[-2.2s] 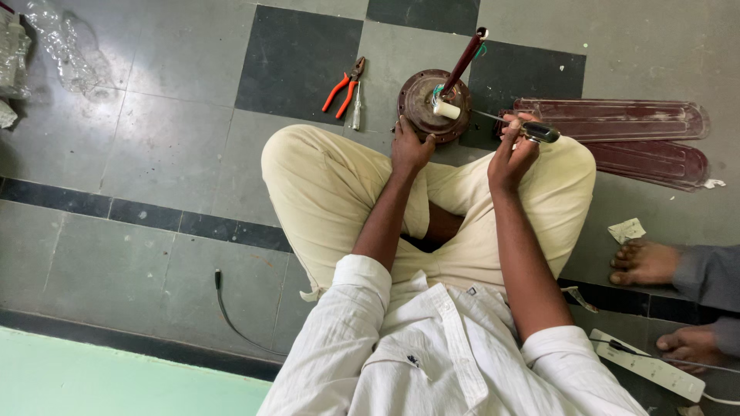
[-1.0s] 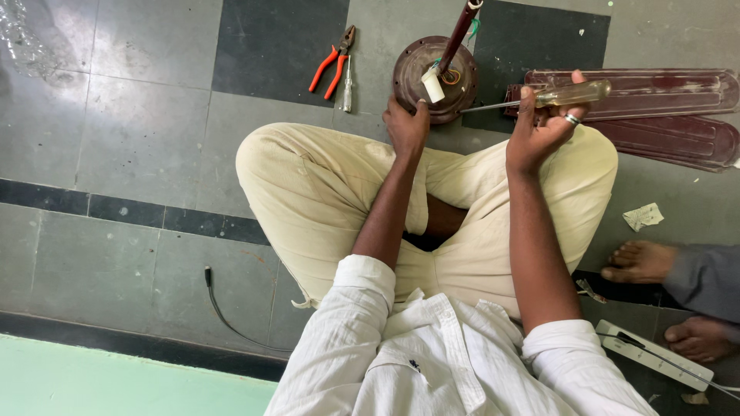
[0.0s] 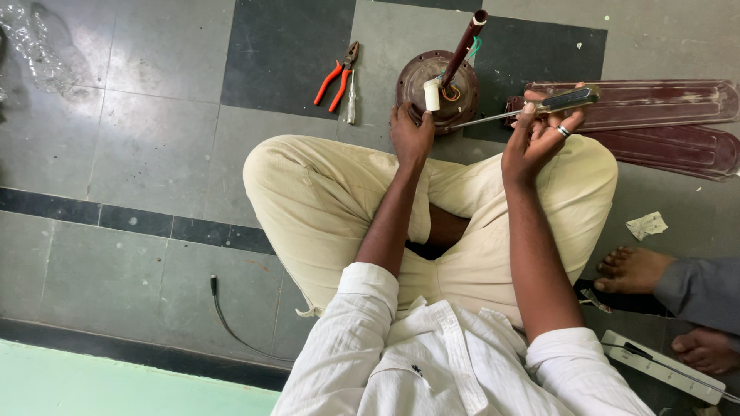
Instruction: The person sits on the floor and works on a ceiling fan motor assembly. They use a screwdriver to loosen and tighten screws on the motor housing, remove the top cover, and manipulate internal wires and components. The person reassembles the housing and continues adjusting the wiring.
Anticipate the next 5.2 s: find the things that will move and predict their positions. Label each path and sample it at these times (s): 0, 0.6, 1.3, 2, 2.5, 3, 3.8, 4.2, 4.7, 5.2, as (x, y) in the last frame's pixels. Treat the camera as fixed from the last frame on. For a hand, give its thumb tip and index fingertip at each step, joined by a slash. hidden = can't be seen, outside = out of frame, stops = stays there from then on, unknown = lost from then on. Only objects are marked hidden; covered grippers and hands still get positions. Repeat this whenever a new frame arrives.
right hand: (532, 107)/(581, 90) (533, 107)/(593, 99) (530, 114)/(588, 98) (529, 113)/(580, 97) (521, 113)/(581, 98) (521, 113)/(593, 105) (526, 113)/(598, 105) (524, 112)/(598, 102) (525, 112)/(599, 105) (523, 114)/(590, 102)

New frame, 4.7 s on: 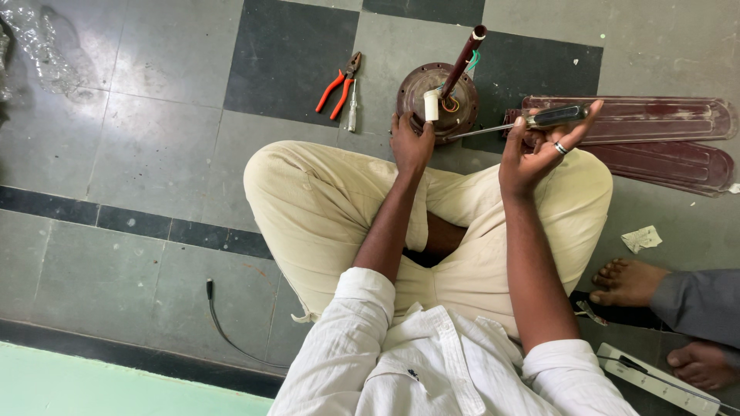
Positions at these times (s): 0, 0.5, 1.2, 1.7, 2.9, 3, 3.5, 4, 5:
left hand: (428, 124)/(409, 111) (429, 124)/(409, 112) (428, 124)/(409, 112) (431, 125)/(410, 114) (430, 124)/(410, 112) (429, 124)/(410, 111) (430, 125)/(411, 113) (432, 129)/(422, 123) (436, 146)/(432, 129)
right hand: (525, 120)/(596, 114) (522, 122)/(587, 112) (523, 121)/(586, 108) (523, 126)/(582, 116) (515, 119)/(585, 105) (516, 120)/(585, 107) (519, 125)/(584, 109) (519, 123)/(578, 110) (533, 125)/(587, 118)

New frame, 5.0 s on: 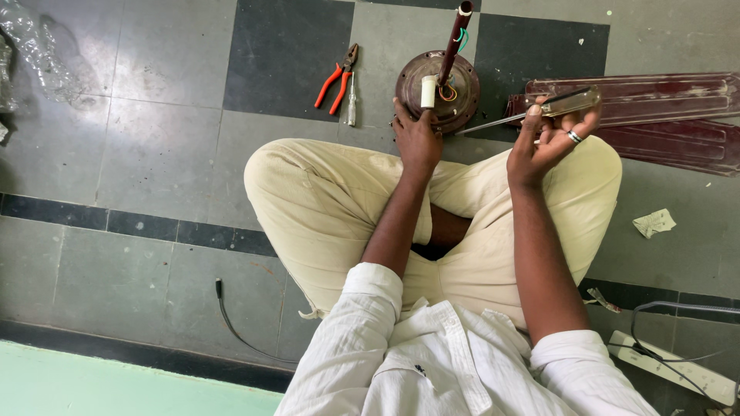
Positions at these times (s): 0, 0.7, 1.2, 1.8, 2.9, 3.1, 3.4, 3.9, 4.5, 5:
long screwdriver with clear and black handle: (531, 113) (506, 121) stops
right hand: (536, 110)/(593, 101) (507, 115)/(552, 96) (504, 113)/(551, 88) (503, 112)/(537, 94) (501, 114)/(540, 95) (501, 114)/(538, 97) (501, 113)/(538, 97) (502, 112)/(535, 98) (501, 111)/(530, 102) (501, 113)/(532, 103)

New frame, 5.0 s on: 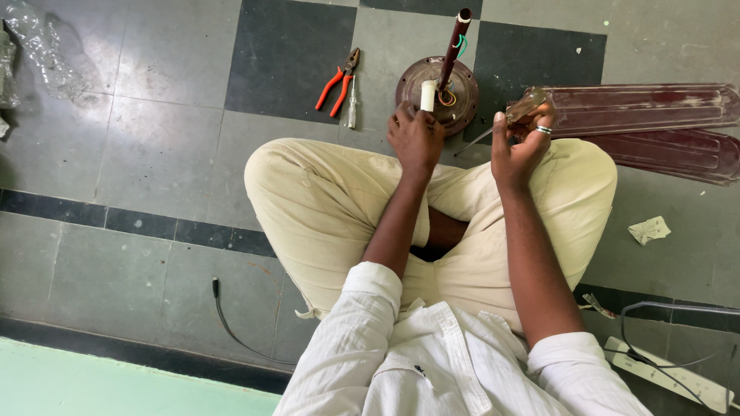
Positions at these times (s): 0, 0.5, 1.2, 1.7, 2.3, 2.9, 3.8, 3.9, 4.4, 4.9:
long screwdriver with clear and black handle: (501, 124) (503, 123) (552, 123) (534, 112) (532, 116) (503, 143) (452, 166) (452, 166) hidden hidden
left hand: (436, 129)/(428, 124) (437, 128)/(431, 119) (432, 118)/(423, 117) (422, 113)/(417, 114) (424, 113)/(420, 112) (420, 110)/(416, 109) stops
right hand: (499, 115)/(529, 105) (501, 114)/(536, 101) (607, 118)/(614, 111) (567, 86)/(607, 76) (564, 91)/(600, 68) (517, 125)/(545, 125) (466, 124)/(470, 120) (445, 136)/(449, 124) (441, 141)/(445, 137) (442, 141)/(443, 129)

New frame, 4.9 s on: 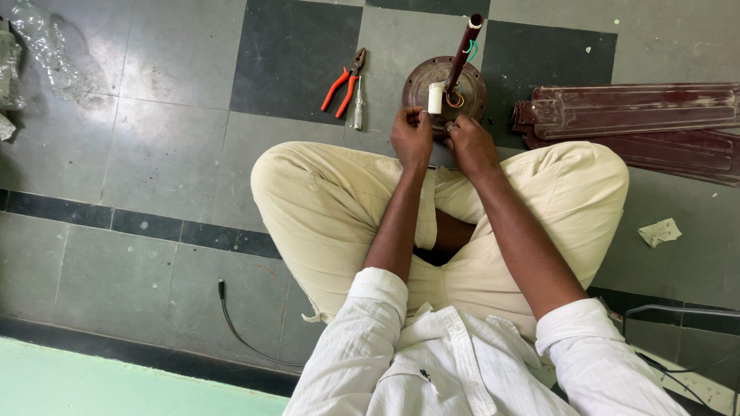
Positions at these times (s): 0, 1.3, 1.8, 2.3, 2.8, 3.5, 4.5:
left hand: (424, 112)/(419, 110) (451, 118)/(449, 115) (454, 120)/(457, 116) (454, 123)/(455, 117) (455, 124)/(455, 119) stops
right hand: (449, 144)/(450, 132) (463, 120)/(469, 117) (462, 124)/(464, 114) (461, 127)/(462, 119) (463, 124)/(462, 116) (463, 129)/(463, 121) (461, 131)/(460, 122)

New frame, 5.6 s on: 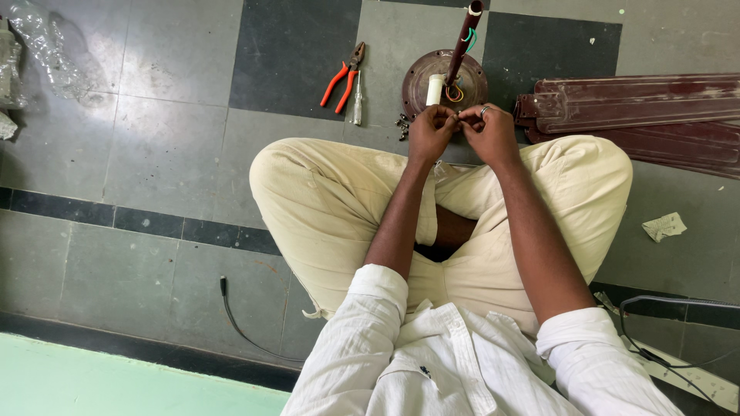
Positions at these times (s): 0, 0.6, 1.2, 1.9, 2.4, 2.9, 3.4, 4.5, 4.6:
small metal screw: (458, 118) (453, 117) (454, 120) (457, 119) (458, 118) (457, 119) (457, 121) (467, 136) (466, 137)
left hand: (456, 116)/(453, 116) (452, 117)/(450, 116) (452, 121)/(452, 115) (457, 124)/(453, 118) (457, 124)/(452, 119) (456, 124)/(454, 117) (456, 125)/(453, 119) (468, 138)/(461, 126) (467, 139)/(461, 128)
right hand: (462, 125)/(462, 117) (458, 120)/(458, 114) (459, 125)/(457, 118) (459, 123)/(462, 118) (460, 124)/(464, 119) (460, 126)/(462, 119) (459, 128)/(460, 125) (515, 97)/(512, 92) (508, 100)/(504, 95)

